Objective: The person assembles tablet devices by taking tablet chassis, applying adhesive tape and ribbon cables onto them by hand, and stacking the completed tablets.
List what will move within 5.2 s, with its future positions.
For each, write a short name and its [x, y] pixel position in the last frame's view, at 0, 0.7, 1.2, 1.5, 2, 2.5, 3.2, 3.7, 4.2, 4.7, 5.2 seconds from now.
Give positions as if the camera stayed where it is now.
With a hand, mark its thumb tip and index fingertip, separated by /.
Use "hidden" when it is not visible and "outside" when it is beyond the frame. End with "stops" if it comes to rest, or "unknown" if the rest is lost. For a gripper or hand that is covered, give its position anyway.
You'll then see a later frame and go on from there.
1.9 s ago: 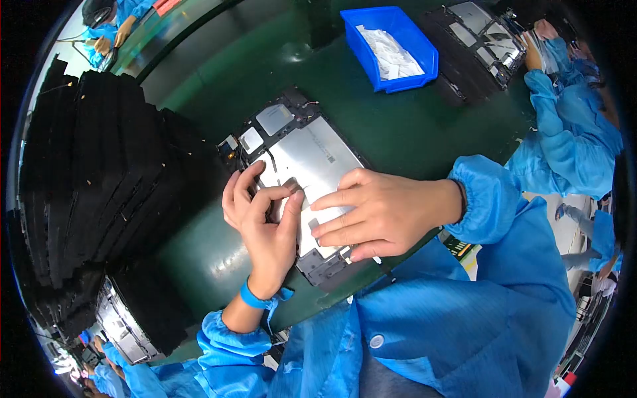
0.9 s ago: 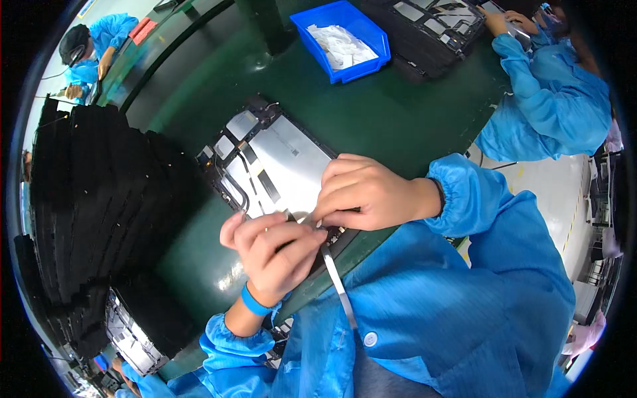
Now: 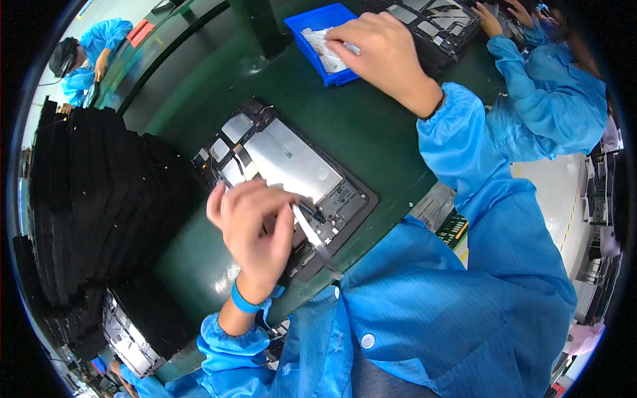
tablet chassis with silver backplate: [284, 184] [284, 184] [284, 184] [284, 184] [284, 184] [284, 184] [284, 184] [284, 184] [272, 189] [277, 235] [185, 339]
narrow black ribbon cable: [311, 234] [292, 188] [293, 189] [294, 189] [293, 190] [295, 191] [297, 189] [274, 175] [278, 182] [307, 243] [202, 337]
left hand: [287, 204]/[292, 199] [282, 183]/[274, 184] [283, 184]/[274, 184] [281, 185]/[275, 185] [284, 184]/[274, 185] [280, 188]/[276, 187] [280, 187]/[275, 187] [270, 185]/[243, 159] [241, 217]/[207, 194] [251, 247]/[219, 184] [188, 230]/[222, 200]
right hand: [333, 44]/[333, 38] [327, 219]/[323, 213] [328, 216]/[322, 212] [328, 217]/[322, 212] [329, 218]/[321, 212] [331, 218]/[322, 212] [325, 218]/[318, 213] [316, 226]/[298, 198] [300, 172]/[293, 116] [297, 166]/[269, 124] [166, 326]/[152, 292]

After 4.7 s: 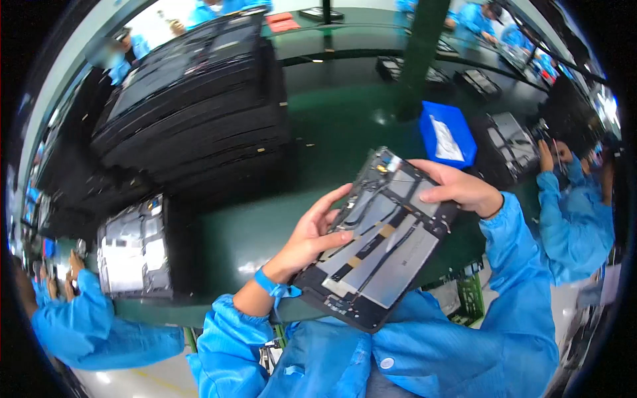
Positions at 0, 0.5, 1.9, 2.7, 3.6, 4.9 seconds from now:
tablet chassis with silver backplate: [376, 239] [225, 287] [125, 240] stops
tablet chassis with silver backplate: [410, 72] [410, 72] [410, 72] [353, 76] [351, 92] [370, 209]
narrow black ribbon cable: [386, 257] [237, 296] hidden hidden hidden hidden
left hand: [354, 237]/[348, 183] [310, 198]/[338, 196] [358, 190]/[362, 186] [362, 189]/[366, 186] [361, 187]/[366, 186] [341, 243]/[322, 214]
right hand: [421, 198]/[399, 166] [298, 245]/[270, 219] [380, 188]/[371, 187] [357, 54]/[361, 54] [361, 59]/[364, 55] [393, 189]/[397, 166]

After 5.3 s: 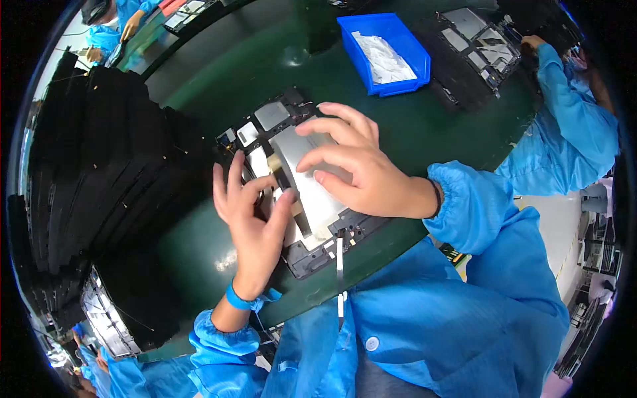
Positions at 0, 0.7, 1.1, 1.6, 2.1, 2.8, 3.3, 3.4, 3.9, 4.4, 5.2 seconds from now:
narrow black ribbon cable: [340, 279] [340, 279] [340, 279] [340, 279] [340, 279] [354, 281] [308, 180] [308, 180] [311, 179] [309, 178] [309, 171]
left hand: [281, 198]/[271, 188] [304, 264]/[313, 266] [281, 194]/[274, 192] [285, 191]/[275, 190] [280, 227]/[284, 220] [333, 258]/[349, 251] [309, 187]/[300, 190] [309, 185]/[299, 188] [315, 183]/[301, 188] [313, 184]/[297, 189] [309, 180]/[296, 165]
right hand: [322, 177]/[308, 171] [301, 221]/[304, 217] [396, 56]/[397, 50] [336, 258]/[316, 244] [354, 257]/[325, 243] [347, 233]/[341, 231] [398, 69]/[394, 54] [375, 146]/[373, 138] [351, 228]/[346, 221] [351, 225]/[345, 220] [344, 241]/[340, 209]

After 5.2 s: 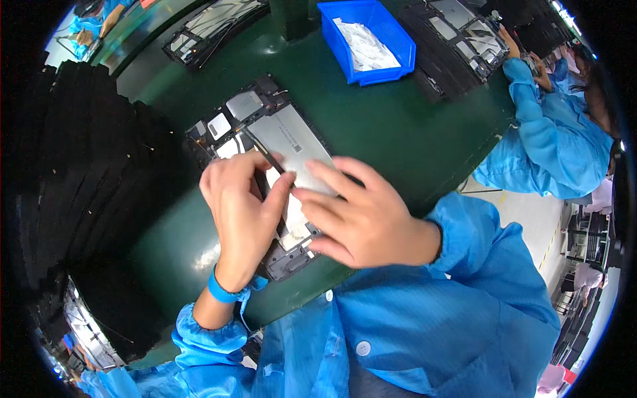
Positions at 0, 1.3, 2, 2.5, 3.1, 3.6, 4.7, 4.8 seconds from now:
tablet chassis with silver backplate: [277, 175] [133, 339] [80, 335] stops
tablet chassis with silver backplate: [211, 30] [211, 30] [211, 30] [211, 30] [159, 84] [163, 74] [264, 158] [267, 168]
narrow black ribbon cable: [279, 169] [130, 315] hidden hidden hidden hidden hidden hidden
narrow black ribbon cable: hidden hidden hidden hidden hidden hidden [271, 153] [274, 165]
left hand: [278, 179]/[264, 164] [173, 227]/[207, 197] [206, 216]/[222, 199] [227, 188]/[236, 176] [226, 190]/[234, 178] [225, 186]/[232, 177] [226, 205]/[202, 179] [227, 211]/[196, 180]
right hand: [317, 244]/[311, 210] [127, 372]/[108, 321] [73, 362]/[68, 304] [160, 19]/[152, 17] [152, 63]/[159, 54] [151, 53]/[165, 40] [297, 120]/[295, 90] [299, 134]/[307, 109]

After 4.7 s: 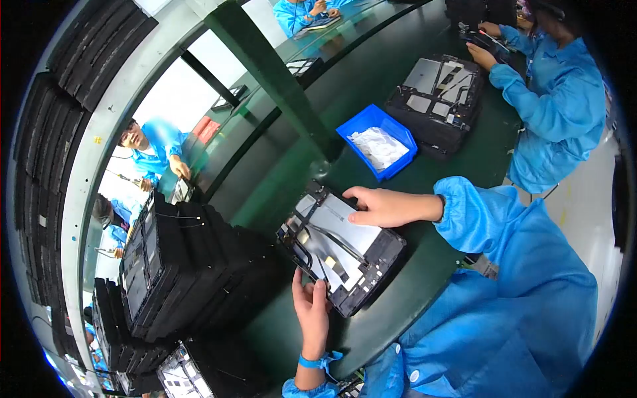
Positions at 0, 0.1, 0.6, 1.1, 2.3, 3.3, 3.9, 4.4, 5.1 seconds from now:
narrow black ribbon cable: [340, 242] [344, 249] [335, 229] [335, 229] [335, 229] [346, 251] [383, 293] [392, 309] [345, 253]
left hand: [320, 280]/[301, 268] [321, 285]/[297, 270] [320, 283]/[310, 272] [344, 291]/[347, 289] [336, 263]/[328, 266] [354, 274]/[345, 268] [368, 290]/[377, 282] [374, 304]/[386, 294] [344, 252]/[339, 252]
right hand: [351, 218]/[345, 198] [356, 226]/[357, 208] [344, 254]/[351, 248] [352, 279]/[348, 275] [373, 285]/[366, 277] [366, 270]/[368, 264] [369, 278]/[368, 270] [359, 237]/[365, 233] [381, 277]/[376, 273]

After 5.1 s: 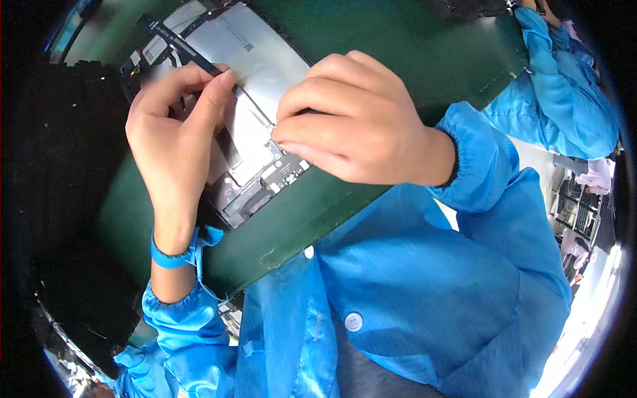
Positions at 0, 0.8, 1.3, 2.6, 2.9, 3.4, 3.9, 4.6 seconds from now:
tablet chassis with silver backplate: [231, 104] [231, 104] [231, 104] [177, 117] [178, 264] [124, 352] [117, 385] [87, 388]
narrow black ribbon cable: [221, 78] [229, 76] [227, 77] [147, 140] [161, 396] outside outside hidden
left hand: [225, 82]/[215, 81] [232, 80]/[214, 84] [229, 84]/[212, 88] [161, 172]/[116, 110] [148, 225]/[148, 106] [100, 174]/[137, 116] [114, 173]/[148, 120] [133, 164]/[165, 116]
right hand: [293, 145]/[285, 137] [296, 148]/[306, 139] [298, 146]/[294, 136] [281, 31]/outside [216, 46]/[200, 16] [81, 357]/[50, 258] unknown

